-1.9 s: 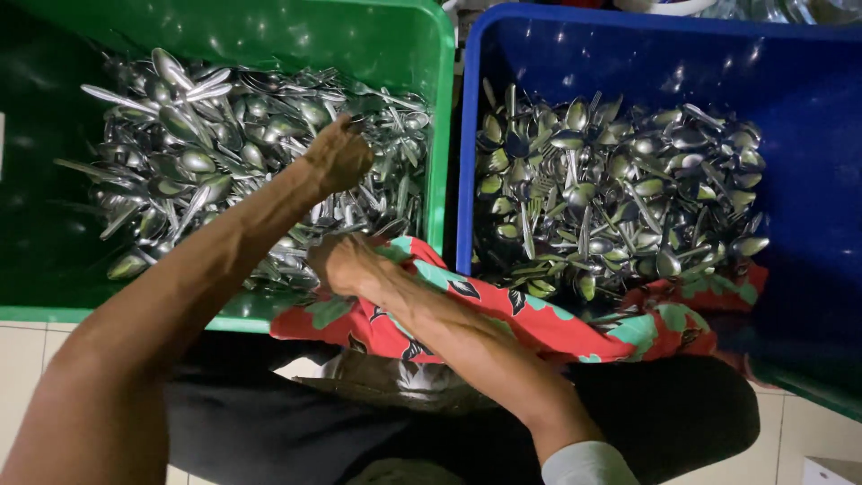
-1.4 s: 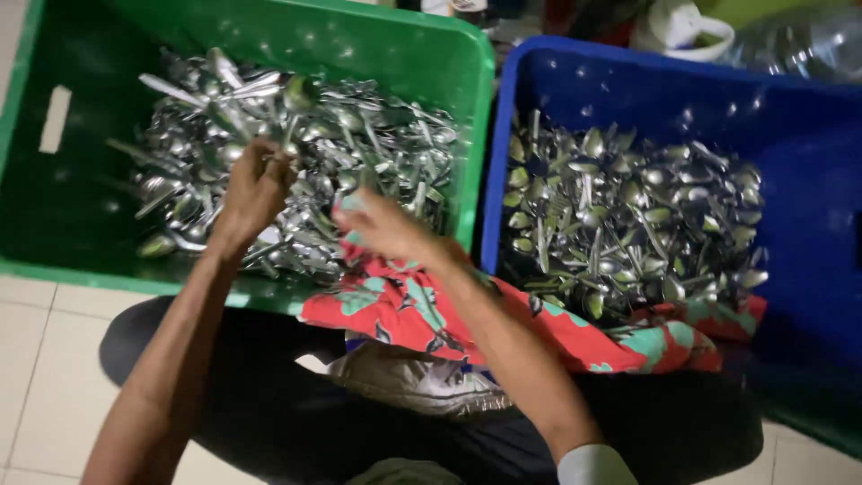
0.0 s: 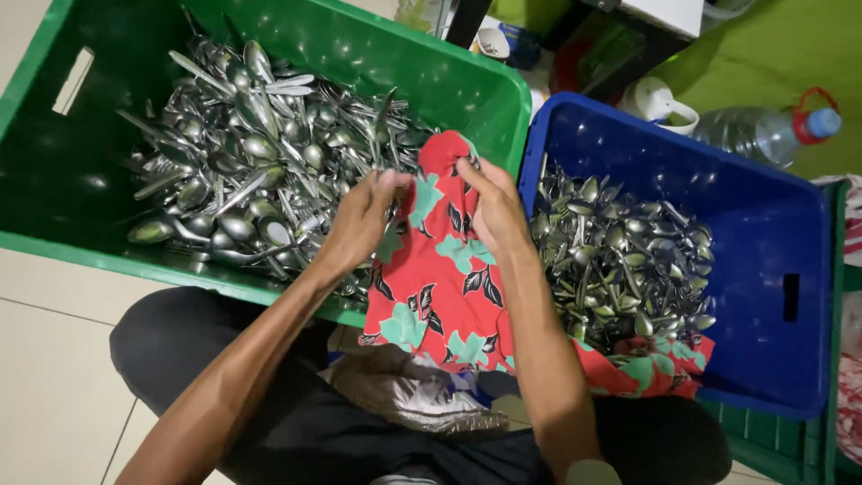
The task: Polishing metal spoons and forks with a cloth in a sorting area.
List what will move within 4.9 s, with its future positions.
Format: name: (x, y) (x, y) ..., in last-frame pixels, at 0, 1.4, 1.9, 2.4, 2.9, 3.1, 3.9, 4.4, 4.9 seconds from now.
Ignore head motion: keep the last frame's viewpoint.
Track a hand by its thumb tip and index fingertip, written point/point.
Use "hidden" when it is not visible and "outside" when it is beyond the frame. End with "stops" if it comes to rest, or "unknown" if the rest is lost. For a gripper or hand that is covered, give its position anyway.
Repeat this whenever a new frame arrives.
red floral cloth: (451, 290) (457, 314) (450, 319) (451, 317) (452, 313) (451, 320) (437, 304) (441, 306) (444, 326)
metal spoon: (379, 141) (390, 187) (398, 194) (394, 188) (400, 190) (396, 179) (420, 163) (447, 149) (350, 187)
left hand: (387, 176)/(409, 193) (383, 198)/(382, 232) (388, 204)/(382, 231) (380, 203)/(383, 221) (389, 205)/(392, 223) (385, 202)/(390, 220) (401, 199)/(403, 228) (410, 234)/(417, 217) (329, 134)/(367, 142)
right hand: (460, 160)/(452, 152) (406, 178)/(407, 153) (421, 163)/(417, 148) (425, 166)/(429, 149) (419, 167)/(420, 167) (417, 168)/(421, 173) (401, 166)/(412, 166) (445, 148)/(444, 177) (354, 222)/(362, 221)

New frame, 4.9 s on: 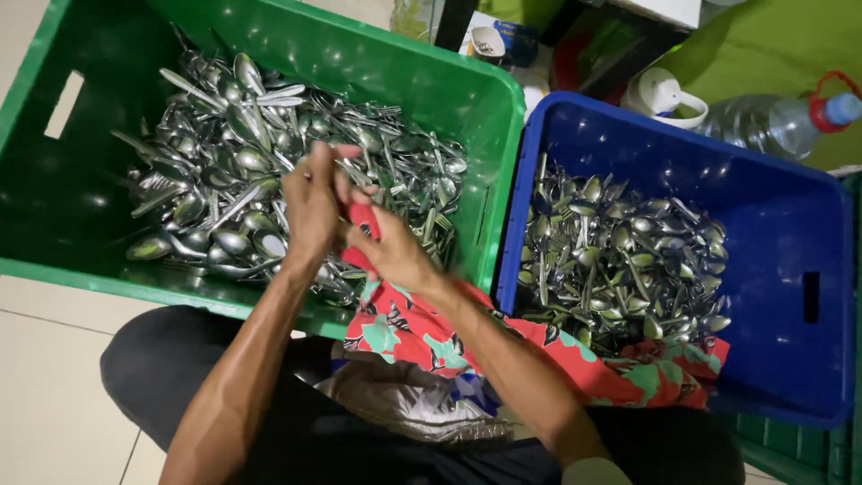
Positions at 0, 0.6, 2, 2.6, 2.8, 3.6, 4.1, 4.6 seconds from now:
red floral cloth: (444, 330) (444, 339) (437, 323) (440, 320) (448, 313) (439, 326) (433, 334) (452, 348)
metal spoon: (342, 195) (333, 203) (367, 164) (381, 189) (406, 205) (364, 224) (354, 201) (236, 161)
left hand: (316, 144)/(357, 149) (295, 143)/(331, 167) (365, 185)/(384, 187) (375, 206)/(392, 214) (388, 218)/(400, 225) (344, 157)/(373, 147) (320, 146)/(365, 155) (209, 135)/(237, 132)
right hand: (348, 231)/(356, 229) (346, 254)/(356, 242) (408, 185)/(404, 161) (410, 178)/(405, 162) (437, 156)/(438, 140) (407, 180)/(401, 165) (370, 207)/(369, 184) (354, 294)/(368, 278)

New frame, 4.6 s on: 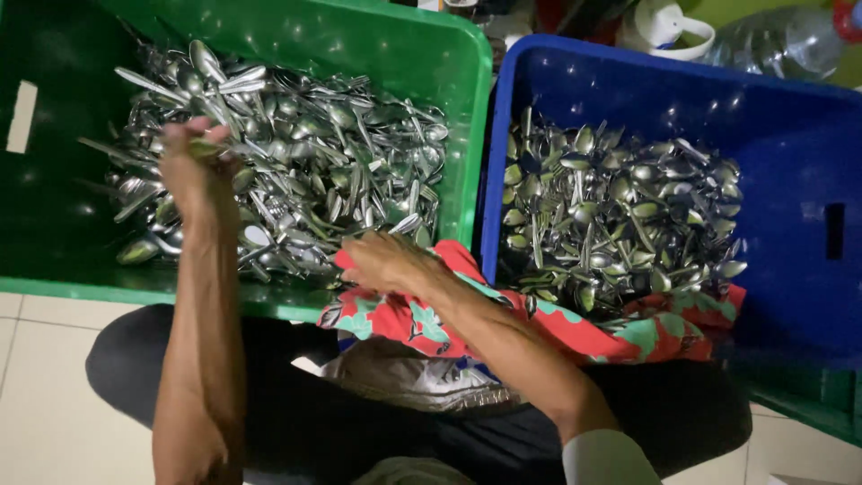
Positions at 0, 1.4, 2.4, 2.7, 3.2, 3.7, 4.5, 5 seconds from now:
red floral cloth: (451, 323) (523, 316) (451, 308) (437, 284) (434, 270) (433, 278) (444, 281) (435, 303)
metal spoon: hidden (331, 128) (320, 147) (324, 127) (317, 122) (335, 123) (324, 140) (361, 180)
left hand: (173, 123)/(203, 116) (344, 145)/(334, 161) (303, 176)/(297, 169) (306, 171)/(340, 188) (364, 184)/(343, 193) (370, 202)/(346, 203) (308, 175)/(332, 188) (345, 204)/(359, 220)
right hand: (347, 276)/(361, 258) (365, 272)/(367, 274) (375, 223)/(365, 220) (398, 178)/(412, 140) (445, 139)/(430, 155) (444, 149)/(444, 112) (473, 91)/(488, 73) (381, 149)/(378, 136)

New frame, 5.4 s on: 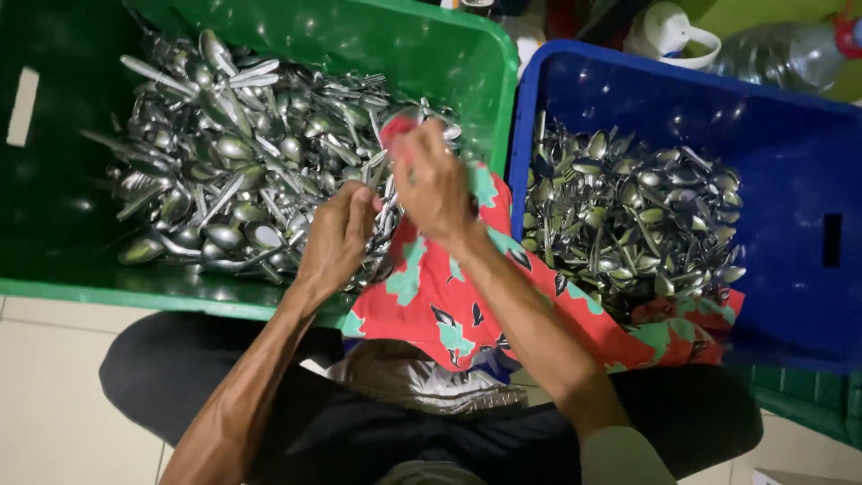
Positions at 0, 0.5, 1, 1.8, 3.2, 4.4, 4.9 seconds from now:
red floral cloth: (451, 296) (460, 290) (452, 294) (453, 283) (492, 286) (498, 303) (449, 303)
metal spoon: (380, 168) (374, 149) (382, 164) (380, 147) (322, 182) (349, 183) (375, 196)
left hand: (364, 196)/(380, 212) (344, 185)/(365, 197) (365, 197)/(374, 213) (366, 190)/(382, 195) (269, 136)/(296, 162) (283, 126)/(338, 120) (373, 208)/(396, 211)
right hand: (399, 144)/(401, 139) (455, 117)/(462, 99) (412, 140)/(403, 122) (438, 139)/(436, 140) (342, 215)/(341, 205) (366, 231)/(369, 219) (374, 171)/(368, 159)

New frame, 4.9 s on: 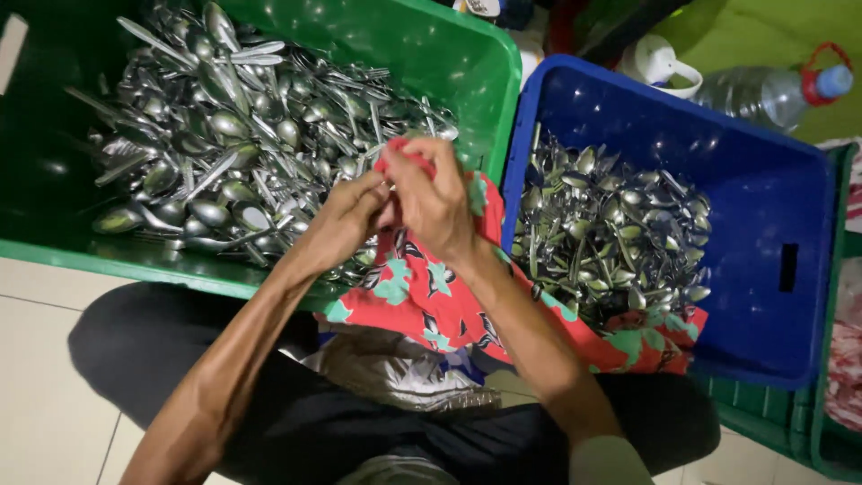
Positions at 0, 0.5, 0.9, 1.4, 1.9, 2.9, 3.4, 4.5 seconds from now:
red floral cloth: (451, 296) (444, 304) (446, 297) (475, 306) (506, 308) (454, 266) (446, 422) (428, 380)
metal spoon: (388, 186) (385, 173) (400, 185) (416, 205) hidden hidden hidden hidden
left hand: (384, 197)/(404, 203) (375, 185)/(380, 162) (383, 195)/(396, 178) (407, 193)/(383, 156) (430, 38)/(435, 14) (387, 235)/(387, 240) outside (616, 478)/(628, 458)
right hand: (392, 160)/(387, 148) (423, 166)/(429, 161) (436, 136)/(432, 140) (404, 182)/(409, 200) (347, 232)/(368, 240) (488, 194)/(483, 173) outside (505, 461)/(471, 415)

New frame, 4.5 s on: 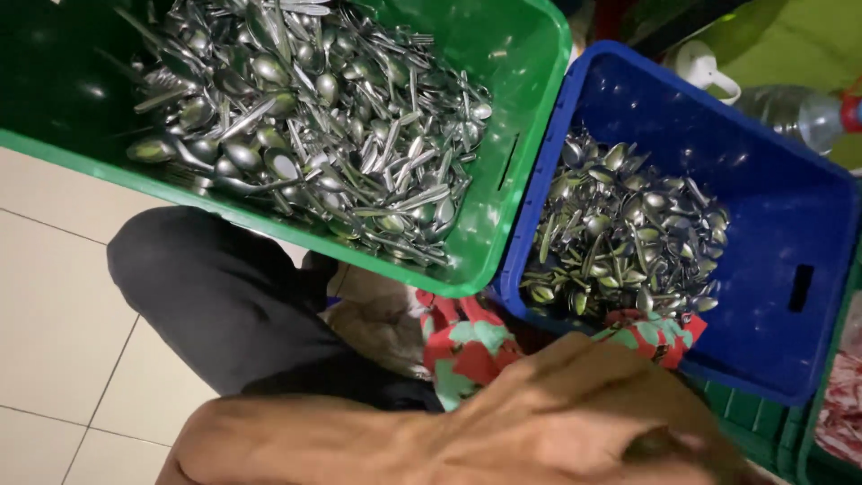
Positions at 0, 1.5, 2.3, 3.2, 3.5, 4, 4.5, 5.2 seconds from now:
red floral cloth: (478, 350) (509, 230) (499, 256) (504, 234) (501, 237) (500, 244) (498, 247) (516, 277)
left hand: (663, 468)/(674, 450) (425, 95)/(423, 103) (352, 122)/(340, 102) (421, 147)/(418, 159) (423, 139)/(421, 152) (426, 110)/(421, 136) (430, 83)/(432, 97) (394, 137)/(400, 166)
right hand: (579, 440)/(535, 390) (550, 76)/(538, 74) (556, 76)/(532, 81) (571, 67)/(546, 80) (574, 72)/(546, 82) (564, 77)/(553, 72) (564, 86)/(553, 82) (442, 97)/(445, 87)

